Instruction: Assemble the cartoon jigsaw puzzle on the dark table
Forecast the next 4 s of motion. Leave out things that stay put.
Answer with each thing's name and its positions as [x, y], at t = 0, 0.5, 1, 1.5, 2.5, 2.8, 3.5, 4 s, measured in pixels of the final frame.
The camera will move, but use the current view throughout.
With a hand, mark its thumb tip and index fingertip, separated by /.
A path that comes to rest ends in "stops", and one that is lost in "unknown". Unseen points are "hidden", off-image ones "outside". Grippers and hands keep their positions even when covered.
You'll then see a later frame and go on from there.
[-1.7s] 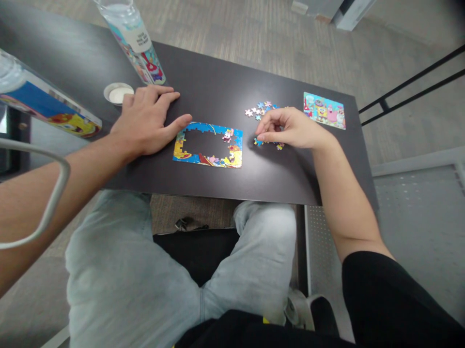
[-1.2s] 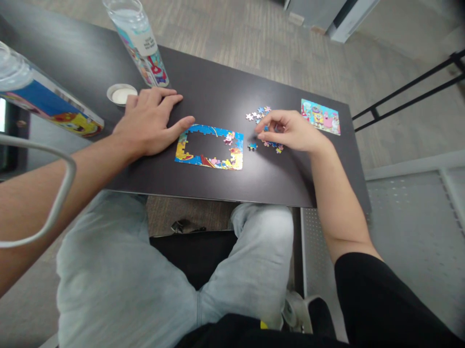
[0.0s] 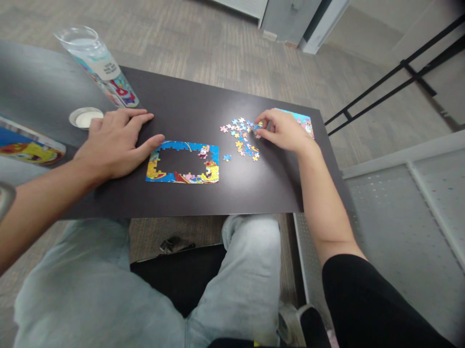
yellow puzzle piece: hidden hidden hidden hidden [260, 137] [262, 136] [262, 135] [211, 163]
yellow puzzle piece: [260, 125] [260, 125] [260, 125] [259, 125] [262, 143] stops
right hand: [256, 134]/[252, 129] [247, 136]/[243, 135] [259, 122]/[253, 115] [261, 129]/[260, 127] [255, 139]/[262, 138] [257, 140]/[263, 136] [255, 140]/[265, 135] [208, 166]/[206, 163]

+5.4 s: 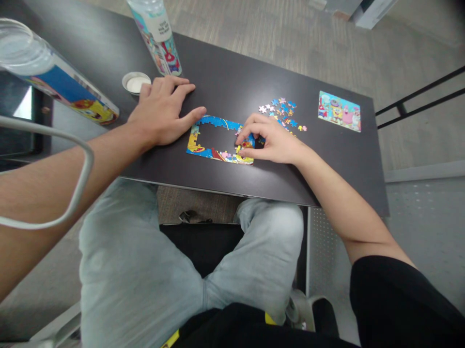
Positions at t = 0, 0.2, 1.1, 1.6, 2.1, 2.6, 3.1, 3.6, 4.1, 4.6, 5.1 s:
yellow puzzle piece: [302, 128] [302, 128] [302, 128] [302, 128] [301, 126] [299, 129] [301, 131] [252, 134] [235, 140] [237, 141] [240, 139]
right hand: [236, 154]/[236, 147] [237, 155]/[238, 148] [236, 153]/[234, 149] [280, 111]/[282, 110] [295, 134]/[304, 129] [294, 138]/[301, 131] [296, 139]/[304, 131] [249, 137]/[251, 130] [233, 149]/[237, 143] [234, 148]/[238, 142] [238, 146]/[244, 141]

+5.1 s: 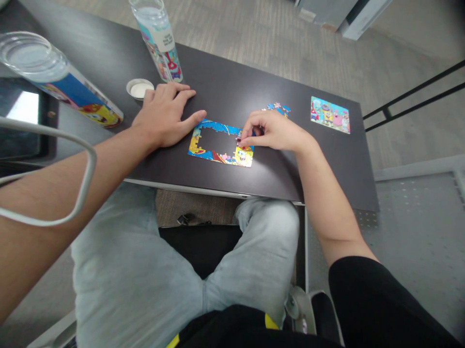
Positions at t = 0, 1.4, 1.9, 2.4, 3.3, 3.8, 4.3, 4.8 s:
pink puzzle piece: hidden hidden hidden hidden [275, 104] [275, 104] [274, 106] [257, 111]
left hand: [209, 108]/[194, 92] [209, 108]/[196, 92] [210, 112]/[197, 94] [210, 109]/[194, 93] [204, 112]/[194, 94] [198, 117]/[199, 87] [198, 110]/[195, 91] [200, 113]/[194, 93]
right hand: [237, 148]/[242, 143] [237, 142]/[239, 143] [235, 139]/[239, 139] [236, 148]/[240, 146] [285, 104]/[285, 101] [275, 106]/[269, 101] [271, 110]/[274, 106] [252, 117]/[245, 105]

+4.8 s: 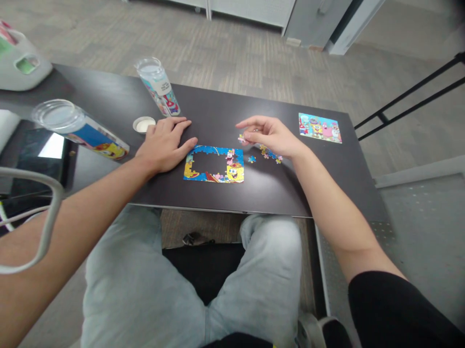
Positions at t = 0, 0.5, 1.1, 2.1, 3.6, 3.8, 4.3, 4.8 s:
pink puzzle piece: [243, 134] [234, 151] [218, 167] [216, 173] [218, 172] [219, 174] [220, 168] [221, 170]
left hand: [196, 139]/[192, 122] [198, 140]/[195, 123] [202, 139]/[191, 122] [202, 137]/[192, 124] [199, 139]/[197, 122] [198, 138]/[196, 122] [201, 142]/[200, 121] [203, 158]/[204, 125]
right hand: [240, 139]/[235, 129] [232, 159]/[236, 151] [216, 169]/[219, 167] [215, 175]/[213, 171] [214, 184]/[218, 165] [214, 185]/[217, 170] [214, 178]/[219, 164] [216, 175]/[225, 168]

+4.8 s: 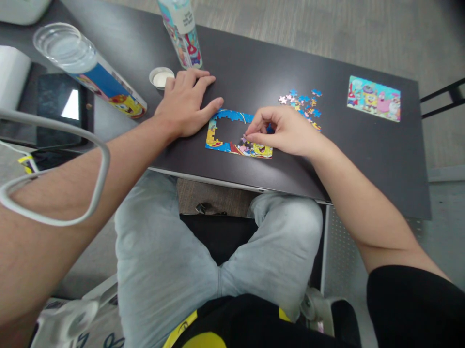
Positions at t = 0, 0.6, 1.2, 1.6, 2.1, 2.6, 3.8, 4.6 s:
left hand: [227, 122]/[226, 84] [226, 103]/[221, 76] [228, 100]/[223, 79] [226, 124]/[227, 83] [228, 103]/[223, 76] [222, 93]/[211, 78] [220, 97]/[217, 75] [222, 98]/[219, 77]
right hand: [240, 144]/[250, 138] [241, 147]/[248, 141] [240, 148]/[248, 142] [239, 148]/[248, 141] [237, 142]/[246, 136] [307, 77]/[315, 80] [279, 104]/[277, 99] [269, 113]/[273, 108]

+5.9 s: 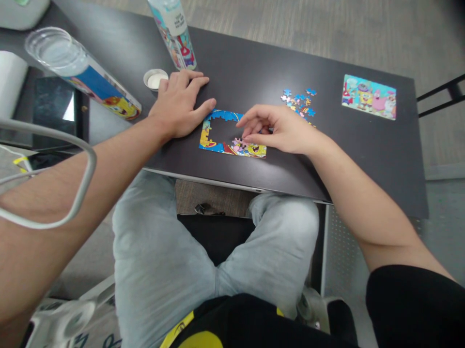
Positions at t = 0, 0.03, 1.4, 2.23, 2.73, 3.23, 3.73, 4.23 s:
left hand: [220, 98]/[211, 102] [220, 98]/[211, 103] [218, 98]/[212, 79] [215, 101]/[213, 79] [215, 101]/[214, 80] [216, 98]/[210, 81] [213, 95]/[208, 79] [213, 96]/[210, 76]
right hand: [237, 148]/[238, 132] [237, 148]/[238, 132] [240, 140]/[239, 129] [240, 138]/[239, 132] [242, 132]/[245, 126] [274, 94]/[277, 78] [314, 89]/[316, 85] [299, 115]/[304, 107]

